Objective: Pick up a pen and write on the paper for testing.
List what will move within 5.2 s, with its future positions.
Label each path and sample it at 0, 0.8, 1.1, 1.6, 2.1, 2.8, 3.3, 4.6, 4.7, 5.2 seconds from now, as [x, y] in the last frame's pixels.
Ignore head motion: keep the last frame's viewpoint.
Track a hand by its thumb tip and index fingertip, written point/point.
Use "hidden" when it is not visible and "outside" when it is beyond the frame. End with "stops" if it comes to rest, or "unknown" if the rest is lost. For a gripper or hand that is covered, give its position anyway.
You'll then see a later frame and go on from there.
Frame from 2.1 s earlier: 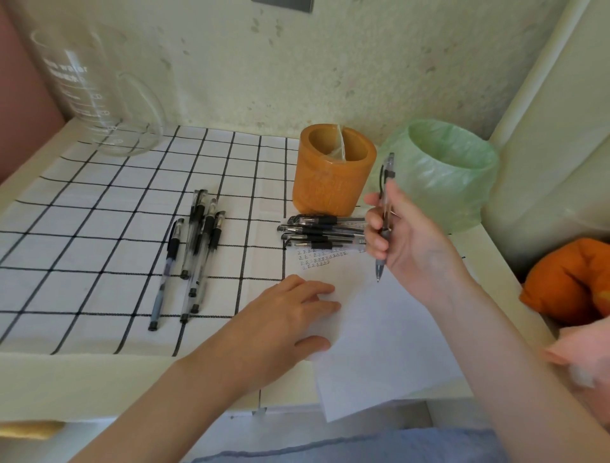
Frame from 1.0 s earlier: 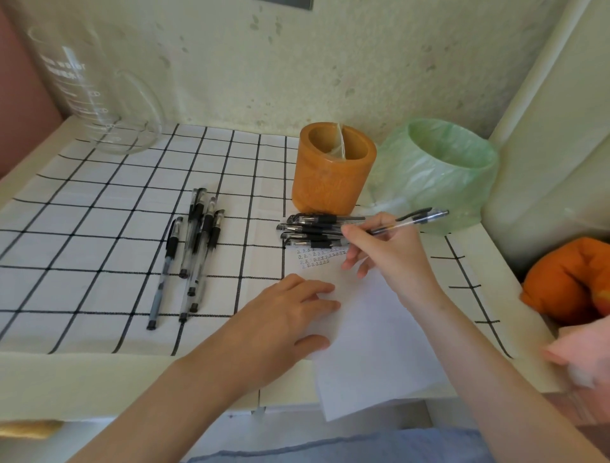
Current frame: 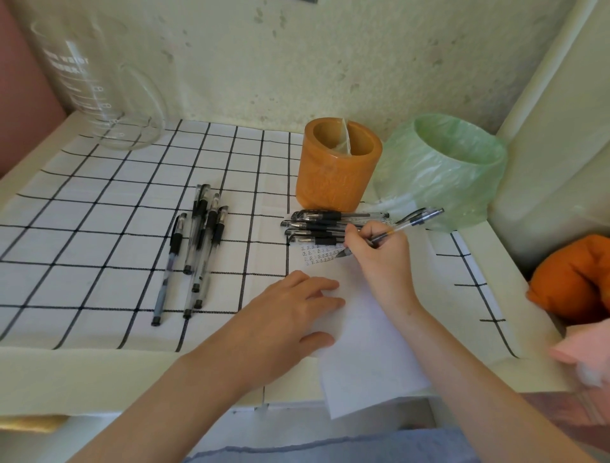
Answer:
black retractable pen: [390, 232] [388, 232] [388, 232] [390, 212] [396, 240] [373, 219] [346, 218] hidden hidden hidden
clear gel pen with black grip: [206, 242] [206, 242] [206, 242] [206, 242] [206, 242] [206, 242] [207, 239] [354, 202] [377, 195] [344, 228]
left hand: [341, 331]/[358, 288] [341, 329]/[359, 286] [340, 331]/[358, 289] [336, 335]/[347, 297] [340, 332]/[355, 289] [256, 271]/[263, 257] [228, 271]/[244, 233] [284, 195]/[312, 190] [311, 225]/[314, 197] [315, 254]/[323, 272]
right hand: [349, 227]/[358, 253] [347, 230]/[361, 254] [349, 229]/[358, 254] [384, 177]/[364, 191] [424, 179]/[423, 224] [387, 196]/[360, 221] [362, 227]/[347, 230] [332, 221]/[332, 222] [347, 209]/[345, 213] [307, 242]/[312, 247]

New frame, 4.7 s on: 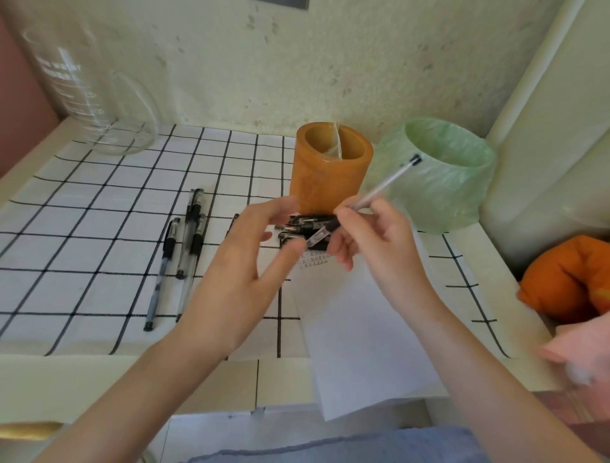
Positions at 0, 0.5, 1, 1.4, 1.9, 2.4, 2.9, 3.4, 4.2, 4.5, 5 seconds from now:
clear gel pen with black grip: [365, 200] [332, 233] [340, 228] [378, 223] [382, 228] [382, 228] [378, 230] [379, 229] [379, 228] [378, 228] [391, 228]
left hand: [301, 229]/[305, 201] [306, 257]/[314, 275] [321, 249]/[326, 262] [327, 304]/[323, 264] [331, 335]/[331, 272] [328, 333]/[329, 272] [328, 332]/[330, 271] [327, 332]/[330, 271] [328, 332]/[330, 270] [329, 331]/[331, 270] [312, 295]/[319, 248]
right hand: [338, 212]/[336, 216] [299, 245]/[303, 251] [312, 232]/[316, 249] [355, 216]/[342, 219] [349, 208]/[340, 228] [338, 221]/[351, 249] [340, 227]/[353, 250] [342, 227]/[355, 249] [342, 229]/[356, 251] [341, 232]/[356, 252] [347, 218]/[350, 242]

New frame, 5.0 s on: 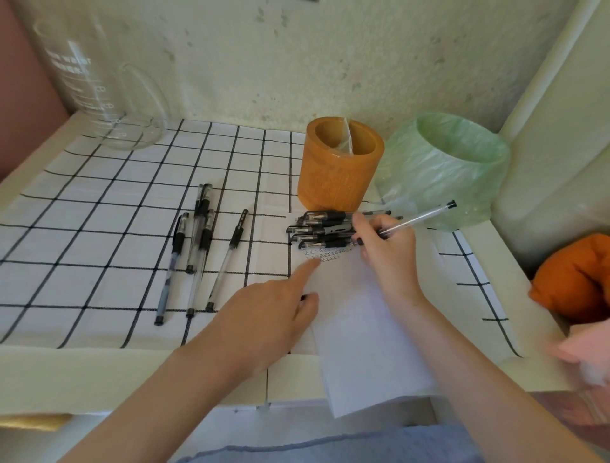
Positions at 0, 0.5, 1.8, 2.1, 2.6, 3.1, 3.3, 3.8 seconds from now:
clear gel pen with black grip: [402, 224] [393, 226] [408, 229] [447, 182] [430, 136] stops
clear gel pen with black grip: [228, 259] [228, 259] [228, 259] [228, 259] [228, 259] [228, 259] [240, 219] [268, 244]
left hand: [322, 291]/[329, 244] [334, 264]/[309, 188] [374, 247]/[381, 261] [391, 224]/[393, 224] [385, 236]/[383, 236] [297, 248]/[298, 245] [256, 262]/[262, 237] [272, 248]/[280, 233]
right hand: [357, 214]/[360, 239] [349, 212]/[361, 238] [384, 226]/[377, 239] [428, 176]/[419, 197] [451, 111]/[478, 129] [334, 255]/[330, 265] [323, 255]/[319, 262] [314, 259]/[293, 219]

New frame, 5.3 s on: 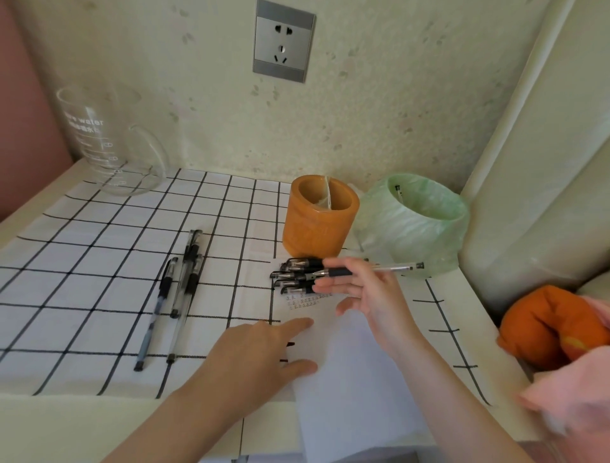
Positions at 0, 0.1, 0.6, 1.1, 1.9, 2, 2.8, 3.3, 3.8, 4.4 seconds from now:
clear gel pen with black grip: [367, 269] [366, 277] [366, 278] [363, 279] [365, 278] [364, 279] [365, 279] [374, 270] [381, 276] [365, 277]
left hand: [323, 349]/[323, 300] [320, 351]/[320, 298] [319, 350]/[319, 296] [319, 349]/[318, 297] [318, 348]/[318, 296] [319, 349]/[318, 295] [319, 348]/[318, 296] [296, 300]/[307, 261] [326, 301]/[302, 232] [331, 303]/[320, 323]
right hand: [342, 258]/[325, 260] [330, 262]/[323, 279] [334, 272]/[348, 294] [334, 273]/[347, 294] [335, 273]/[349, 293] [334, 275]/[348, 295] [334, 276]/[349, 294] [348, 249]/[336, 273] [345, 259]/[361, 279] [330, 271]/[342, 289]

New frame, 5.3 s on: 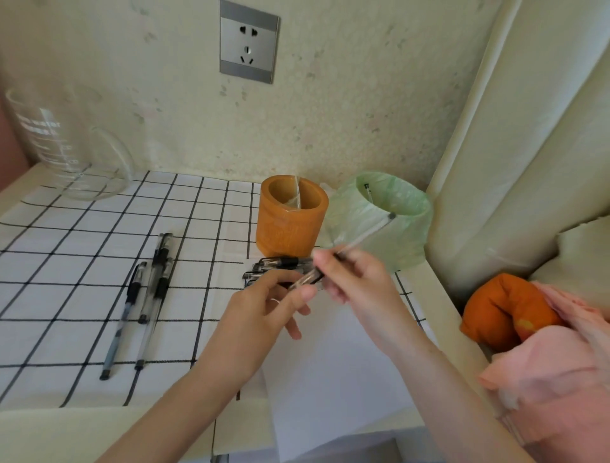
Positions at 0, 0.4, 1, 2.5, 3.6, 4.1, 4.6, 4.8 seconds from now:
clear gel pen with black grip: [345, 250] [387, 148] [379, 195] stops
clear gel pen with black grip: [155, 313] [155, 313] hidden [302, 275] [301, 282] [307, 273] [333, 267] [340, 273]
left hand: [315, 288]/[313, 283] [297, 286]/[303, 284] [207, 310]/[214, 284] [280, 309]/[282, 269] [278, 302]/[293, 315] [291, 289]/[302, 304] [302, 355]/[298, 297] [292, 353]/[288, 296]
right hand: [313, 252]/[317, 270] [376, 164]/[393, 179] [296, 282]/[296, 297] [260, 296]/[270, 288] [273, 286]/[282, 295] [282, 275]/[294, 288] [311, 256]/[301, 266] [300, 263]/[320, 290]

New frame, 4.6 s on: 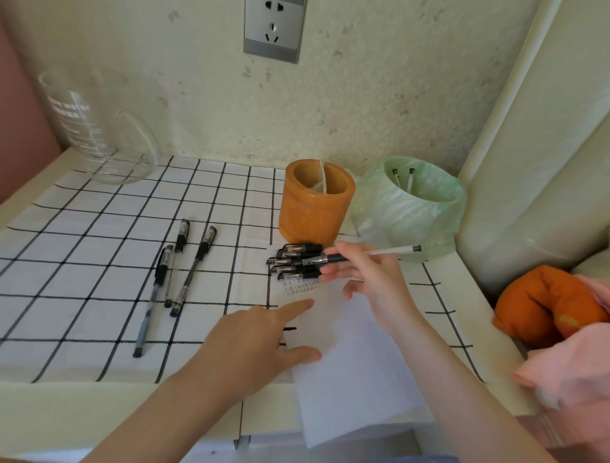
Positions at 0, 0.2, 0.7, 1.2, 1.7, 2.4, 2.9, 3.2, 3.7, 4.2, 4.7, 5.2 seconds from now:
clear gel pen with black grip: [362, 254] [369, 261] [370, 259] [366, 259] [367, 260] [366, 261] [382, 251] [372, 261] [342, 264] [340, 251] [446, 155] [407, 176]
left hand: [328, 343]/[324, 285] [317, 340]/[313, 283] [313, 338]/[312, 282] [313, 338]/[311, 281] [314, 338]/[313, 282] [314, 338]/[311, 280] [291, 288]/[297, 242] [307, 292]/[305, 233] [309, 283]/[307, 302] [319, 281]/[316, 301] [311, 265]/[318, 278] [283, 279]/[290, 289]
right hand: [337, 243]/[326, 253] [325, 250]/[346, 278] [336, 258]/[349, 276] [333, 256]/[346, 277] [334, 259]/[348, 276] [332, 261]/[346, 277] [348, 228]/[343, 257] [338, 244]/[332, 274] [309, 265]/[310, 279] [309, 266]/[312, 278] [409, 157]/[413, 182] [403, 164]/[412, 182]

